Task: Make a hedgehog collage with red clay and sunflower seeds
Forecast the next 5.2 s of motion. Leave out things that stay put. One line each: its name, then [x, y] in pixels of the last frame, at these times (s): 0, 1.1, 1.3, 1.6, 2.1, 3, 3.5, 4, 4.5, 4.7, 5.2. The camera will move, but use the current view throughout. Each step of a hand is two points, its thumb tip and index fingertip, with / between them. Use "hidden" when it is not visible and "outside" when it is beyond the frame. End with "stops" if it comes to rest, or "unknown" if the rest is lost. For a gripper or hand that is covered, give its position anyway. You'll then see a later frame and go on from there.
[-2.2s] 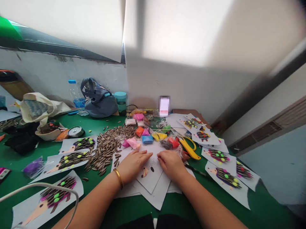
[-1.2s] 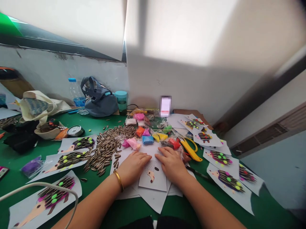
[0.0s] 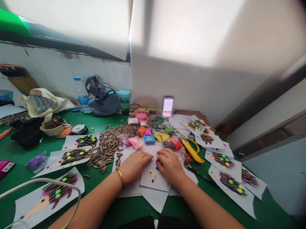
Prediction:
pink plastic clay knife: hidden hidden hidden hidden hidden hidden [177, 165] [178, 165] [169, 174] [170, 167] [168, 167]
left hand: [145, 163]/[155, 158] [145, 163]/[155, 158] [145, 163]/[155, 158] [146, 163]/[155, 158] [147, 163]/[155, 158] [147, 172]/[152, 152] [153, 186]/[155, 184] [154, 195]/[157, 184] [162, 196]/[159, 189] [162, 196]/[162, 183] [156, 192]/[155, 190]
right hand: [159, 161]/[157, 162] [165, 166]/[156, 162] [165, 166]/[156, 162] [165, 166]/[156, 161] [167, 165]/[158, 158] [168, 169]/[162, 162] [164, 178]/[155, 171] [180, 168]/[177, 162] [171, 168]/[164, 169] [164, 169]/[164, 165] [164, 167]/[163, 167]

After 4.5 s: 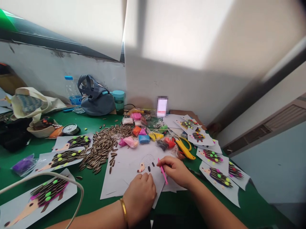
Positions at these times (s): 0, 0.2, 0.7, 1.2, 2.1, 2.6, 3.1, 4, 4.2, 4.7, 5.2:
small white paper with hedgehog outline and clay face and legs: [148, 165] [148, 165] [150, 165] [146, 160] stops
pink plastic clay knife: [163, 171] [163, 164] [162, 165] [162, 163] [161, 164] [161, 164] [162, 164] [162, 166] [163, 165] [172, 160] [165, 167]
left hand: [156, 193]/[153, 187] [156, 194]/[156, 181] [150, 190]/[150, 188] [160, 207]/[160, 182] [159, 208]/[157, 179] [158, 206]/[157, 179] [156, 212]/[157, 181] [155, 211]/[156, 181] [155, 210]/[156, 181] [157, 210]/[156, 181] [157, 208]/[155, 180]
right hand: [164, 166]/[158, 167] [158, 167]/[158, 163] [158, 165]/[157, 165] [159, 165]/[156, 161] [159, 165]/[156, 163] [158, 165]/[155, 163] [160, 164]/[156, 164] [159, 165]/[156, 167] [160, 165]/[156, 166] [168, 159]/[163, 161] [167, 174]/[163, 172]

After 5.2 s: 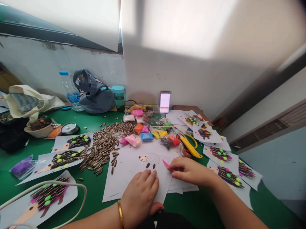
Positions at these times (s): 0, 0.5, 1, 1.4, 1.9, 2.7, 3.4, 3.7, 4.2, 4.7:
pink plastic clay knife: [170, 167] [162, 164] [160, 165] [160, 164] [160, 162] [155, 163] [155, 164] [154, 165] [155, 162] [156, 163]
left hand: [163, 210]/[159, 181] [162, 213]/[157, 181] [161, 212]/[158, 180] [161, 210]/[158, 181] [160, 211]/[159, 179] [158, 203]/[153, 170] [157, 201]/[153, 170] [158, 200]/[153, 170] [159, 199]/[154, 168] [159, 197]/[154, 166]
right hand: [172, 174]/[168, 172] [162, 163]/[161, 165] [162, 164]/[161, 166] [163, 163]/[161, 164] [163, 161]/[160, 163] [158, 164]/[156, 166] [157, 164]/[157, 166] [156, 165]/[155, 167] [159, 163]/[157, 165] [159, 163]/[156, 164]

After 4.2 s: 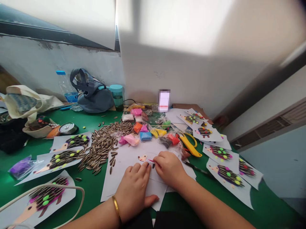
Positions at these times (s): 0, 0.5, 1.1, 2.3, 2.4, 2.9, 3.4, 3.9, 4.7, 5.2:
left hand: [158, 199]/[153, 167] [158, 197]/[152, 166] [157, 198]/[150, 167] [153, 191]/[149, 170] [152, 191]/[149, 171] [154, 187]/[151, 165] [157, 189]/[155, 165] [155, 190]/[154, 165] [158, 188]/[156, 165] [155, 191]/[155, 168]

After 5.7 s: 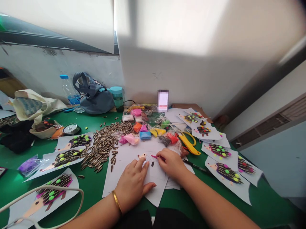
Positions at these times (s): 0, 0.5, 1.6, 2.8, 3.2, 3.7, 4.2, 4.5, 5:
pink plastic clay knife: [158, 158] [157, 158] [159, 163] [153, 160] [149, 169] [149, 169] [156, 170] [157, 168] [162, 155]
left hand: [152, 184]/[150, 163] [151, 184]/[148, 163] [152, 187]/[155, 169] [151, 187]/[153, 169] [141, 166]/[142, 167] [141, 167]/[143, 167] [142, 170]/[145, 172] [145, 171]/[145, 176] [146, 173]/[146, 177]
right hand: [160, 157]/[157, 158] [160, 157]/[157, 158] [160, 162]/[157, 163] [155, 161]/[154, 163] [152, 169]/[154, 171] [153, 170]/[153, 171] [162, 169]/[160, 172] [160, 167]/[161, 170] [164, 156]/[162, 156]

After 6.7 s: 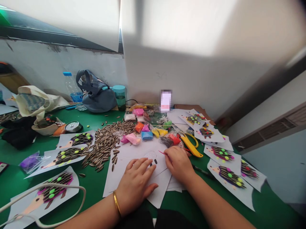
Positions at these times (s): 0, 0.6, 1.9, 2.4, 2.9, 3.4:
pink plastic clay knife: [164, 153] [164, 153] [159, 149] stops
sunflower seed: hidden hidden hidden [146, 168] [150, 170] [161, 159]
left hand: [155, 183]/[157, 167] [142, 160]/[143, 152] [120, 152]/[121, 147] [145, 169]/[152, 160] [146, 169]/[151, 161] [134, 161]/[144, 151]
right hand: [167, 155]/[165, 155] [166, 157]/[162, 154] [162, 158]/[158, 152] [150, 173]/[147, 169] [153, 171]/[152, 170] [164, 162]/[164, 162]

